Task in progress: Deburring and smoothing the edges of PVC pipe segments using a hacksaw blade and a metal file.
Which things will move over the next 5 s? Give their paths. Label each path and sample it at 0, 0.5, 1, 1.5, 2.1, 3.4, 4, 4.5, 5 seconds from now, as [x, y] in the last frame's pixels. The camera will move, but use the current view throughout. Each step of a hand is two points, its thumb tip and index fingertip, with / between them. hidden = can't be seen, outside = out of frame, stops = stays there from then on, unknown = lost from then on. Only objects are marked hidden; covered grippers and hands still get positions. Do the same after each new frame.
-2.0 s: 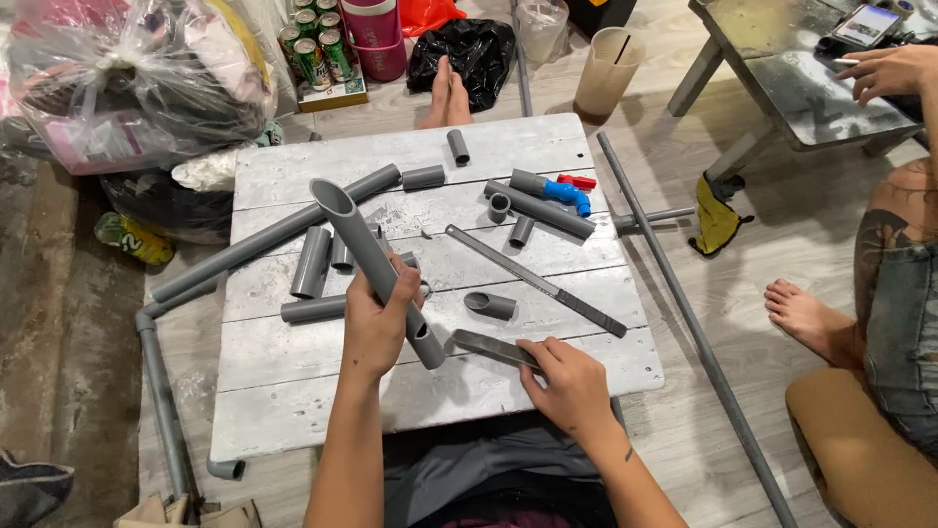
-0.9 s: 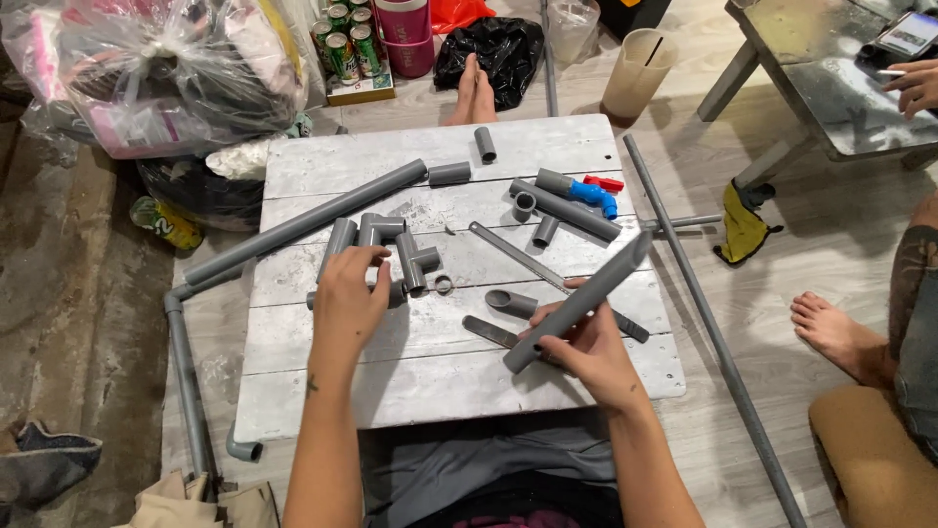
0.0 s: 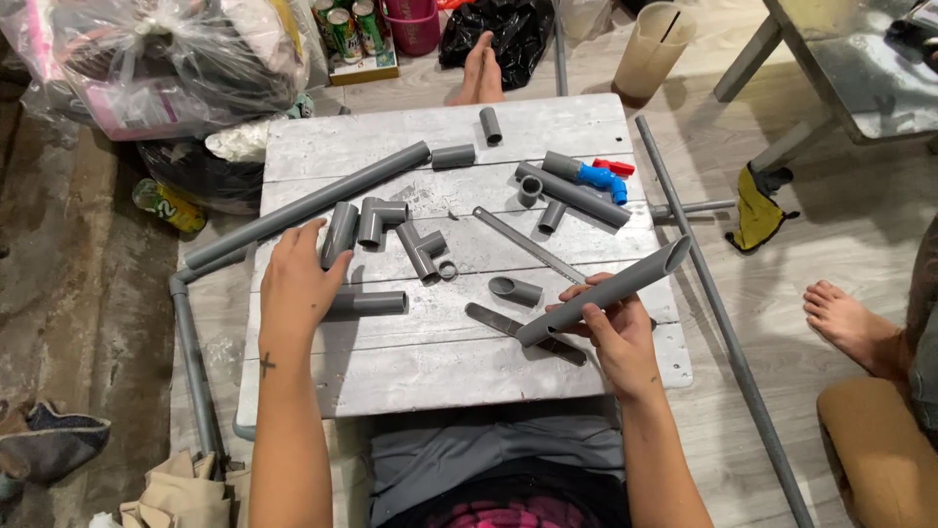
gray PVC pipe with slanted end and notch: [604, 292] [627, 280] [620, 294] [629, 296] [621, 305] [633, 272] [460, 67] outside outside
short gray PVC sleeve with side hole: [339, 235] [366, 261] [479, 325] [496, 330] [496, 345] [526, 357] [471, 232] [500, 163] [551, 160]
left hand: [345, 256]/[323, 225] [352, 283]/[352, 259] [440, 320]/[472, 312] [460, 313]/[490, 311] [484, 357]/[493, 328] [528, 379]/[518, 382] [490, 243]/[472, 233] [518, 176]/[491, 149] [559, 176]/[532, 148]
right hand: [588, 305]/[592, 280] [608, 289]/[618, 270] [604, 301]/[622, 276] [603, 306]/[618, 283] [592, 310]/[608, 301] [638, 235]/[633, 275] [511, 312]/[502, 301] outside outside

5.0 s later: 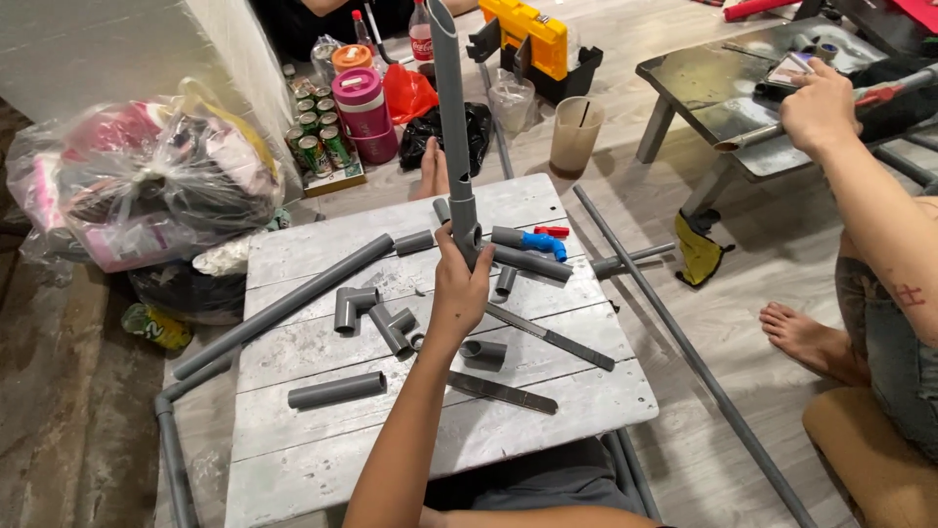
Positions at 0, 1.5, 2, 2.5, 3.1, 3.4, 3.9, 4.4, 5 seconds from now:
gray PVC pipe with slanted end and notch: [450, 91] [430, 115] [431, 125] [455, 133] [546, 304] [539, 300] [612, 328] [576, 303] [532, 305]
short gray PVC sleeve with side hole: [465, 232] [453, 240] [451, 246] [451, 255] [466, 387] [459, 407] [472, 400] [355, 342] [332, 350]
left hand: [488, 244]/[464, 225] [474, 253]/[453, 237] [471, 259]/[452, 242] [465, 275]/[452, 258] [463, 401]/[449, 409] [471, 430]/[444, 446] [481, 417]/[465, 416] [362, 345]/[356, 357] [342, 351]/[319, 339]
right hand: [838, 76]/[805, 51] [695, 274]/[700, 280] outside outside [528, 279]/[528, 317] [526, 284]/[531, 325] [582, 316]/[585, 335] [555, 300]/[554, 311] [521, 309]/[516, 292]

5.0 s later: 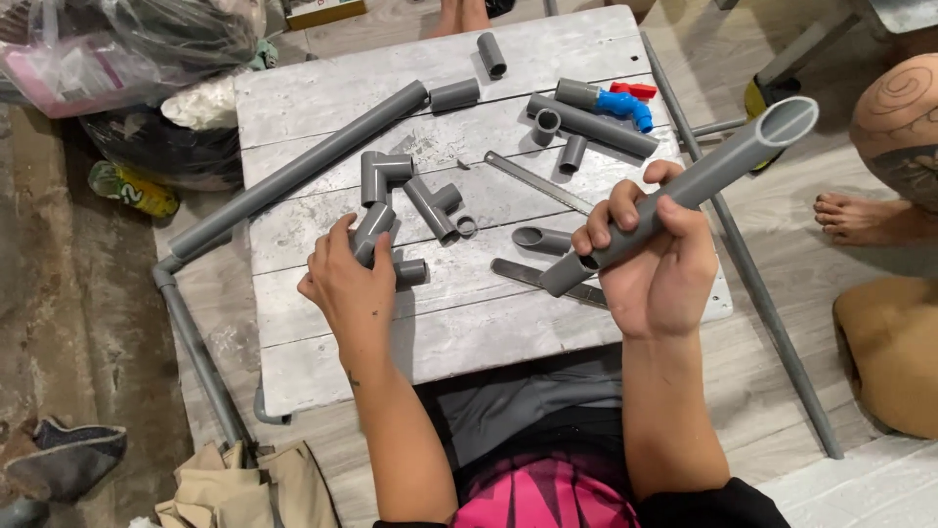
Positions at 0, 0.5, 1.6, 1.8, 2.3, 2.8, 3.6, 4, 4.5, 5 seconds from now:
gray PVC pipe with slanted end and notch: [679, 197] [611, 209] [494, 281] [523, 313] [542, 321] [541, 315] [532, 306] [528, 312] [540, 281] [634, 257]
flat metal file: [550, 283] hidden [621, 266] [623, 265] [611, 272] [599, 294] [584, 302] [587, 301] [604, 307] [670, 266]
short gray PVC sleeve with side hole: [368, 235] [338, 239] stops
left hand: [384, 238]/[354, 222] [556, 304]/[541, 234] [388, 259]/[439, 252] [449, 247]/[504, 257] [529, 230]/[572, 256] [540, 232]/[577, 248] [518, 232]/[560, 236] [503, 229]/[550, 226] [503, 245]/[528, 231] [593, 327]/[588, 285]
right hand: [662, 201]/[652, 176] [621, 192]/[603, 182] [635, 283]/[614, 259] [627, 282]/[617, 258] [627, 286]/[610, 264] [623, 306]/[590, 290] [595, 310]/[564, 286] [594, 309]/[569, 284] [602, 313]/[577, 290] [646, 263]/[651, 214]

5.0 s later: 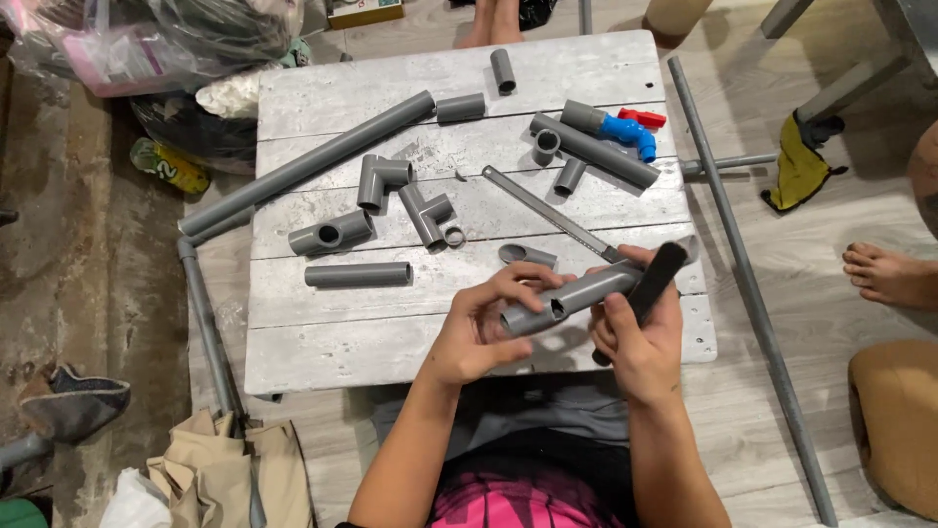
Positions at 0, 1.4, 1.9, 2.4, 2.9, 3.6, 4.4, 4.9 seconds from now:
gray PVC pipe with slanted end and notch: [594, 287] [451, 198] [483, 206] [467, 209] [502, 213] [482, 206] [499, 213] [495, 213]
flat metal file: [642, 301] [540, 310] [537, 313] [548, 311] [545, 316] stops
left hand: [532, 352]/[540, 309] [448, 254]/[475, 252] [473, 270]/[499, 261] [469, 267]/[493, 261] [483, 275]/[506, 267] [478, 274]/[500, 266] [484, 278]/[506, 276] [488, 279]/[507, 273]
right hand: [613, 294]/[624, 246] [546, 324]/[516, 303] [543, 325]/[510, 307] [554, 324]/[522, 306] [546, 326]/[513, 306] [547, 329]/[514, 310] [540, 327]/[505, 310] [538, 325]/[502, 304]

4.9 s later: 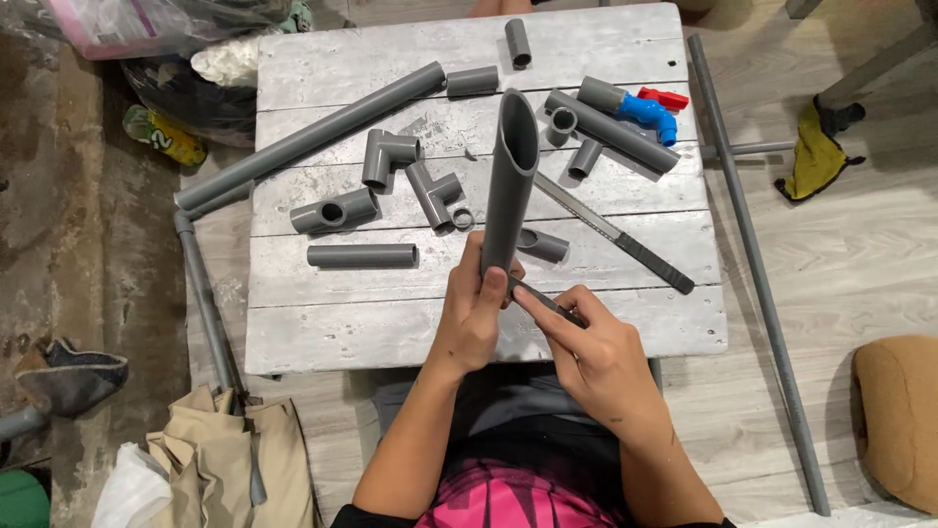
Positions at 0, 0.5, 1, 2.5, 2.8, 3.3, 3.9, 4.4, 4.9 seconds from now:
gray PVC pipe with slanted end and notch: [509, 197] [511, 201] [485, 196] [530, 213] [524, 213] [503, 205] [527, 220] [510, 210] [512, 209]
left hand: [501, 267]/[518, 261] [497, 269]/[516, 259] [479, 263]/[509, 252] [490, 266]/[515, 261] [490, 266]/[514, 264] [477, 262]/[503, 262] [488, 266]/[510, 269] stops

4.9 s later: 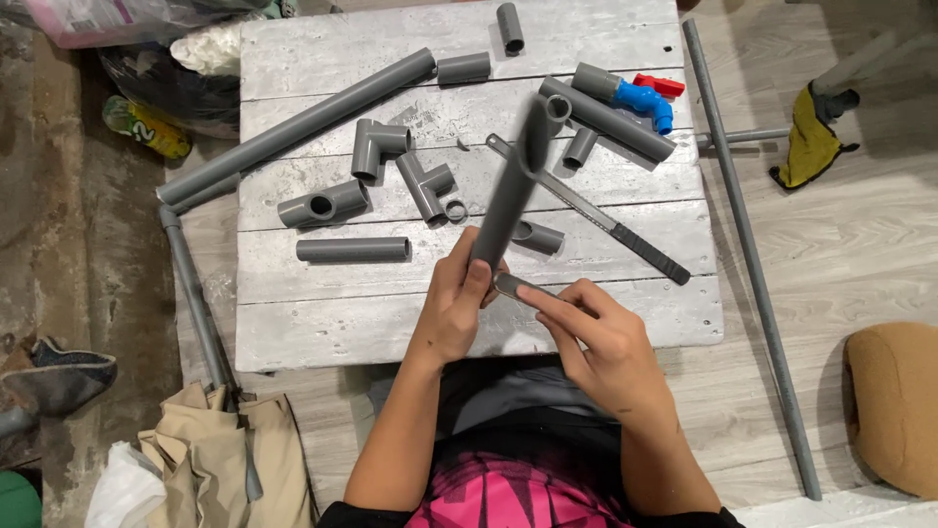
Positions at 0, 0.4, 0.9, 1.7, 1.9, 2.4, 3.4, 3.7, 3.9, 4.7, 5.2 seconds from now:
gray PVC pipe with slanted end and notch: [507, 202] [523, 208] [500, 200] [468, 186] [482, 192] [499, 217] [514, 213] [515, 216] [538, 222] [526, 222] [502, 211]
flat metal file: [550, 301] [544, 305] [544, 305] [550, 306] [559, 302] [586, 294] [552, 312] [554, 316] [552, 315] [551, 322] [554, 328]
left hand: [481, 255]/[507, 267] [492, 262]/[516, 269] [480, 253]/[509, 264] [460, 238]/[498, 240] [471, 238]/[510, 237] [479, 243]/[520, 255] [486, 251]/[528, 268] [485, 254]/[530, 271] [495, 262]/[536, 273] [492, 269]/[538, 261] [473, 260]/[517, 257]
right hand: [545, 309]/[521, 294] [536, 313]/[512, 295] [541, 314]/[516, 299] [545, 313]/[517, 292] [555, 308]/[526, 287] [578, 298]/[562, 278] [548, 321]/[521, 304] [550, 324]/[522, 309] [551, 326]/[521, 313] [546, 335]/[518, 318] [549, 334]/[522, 321]

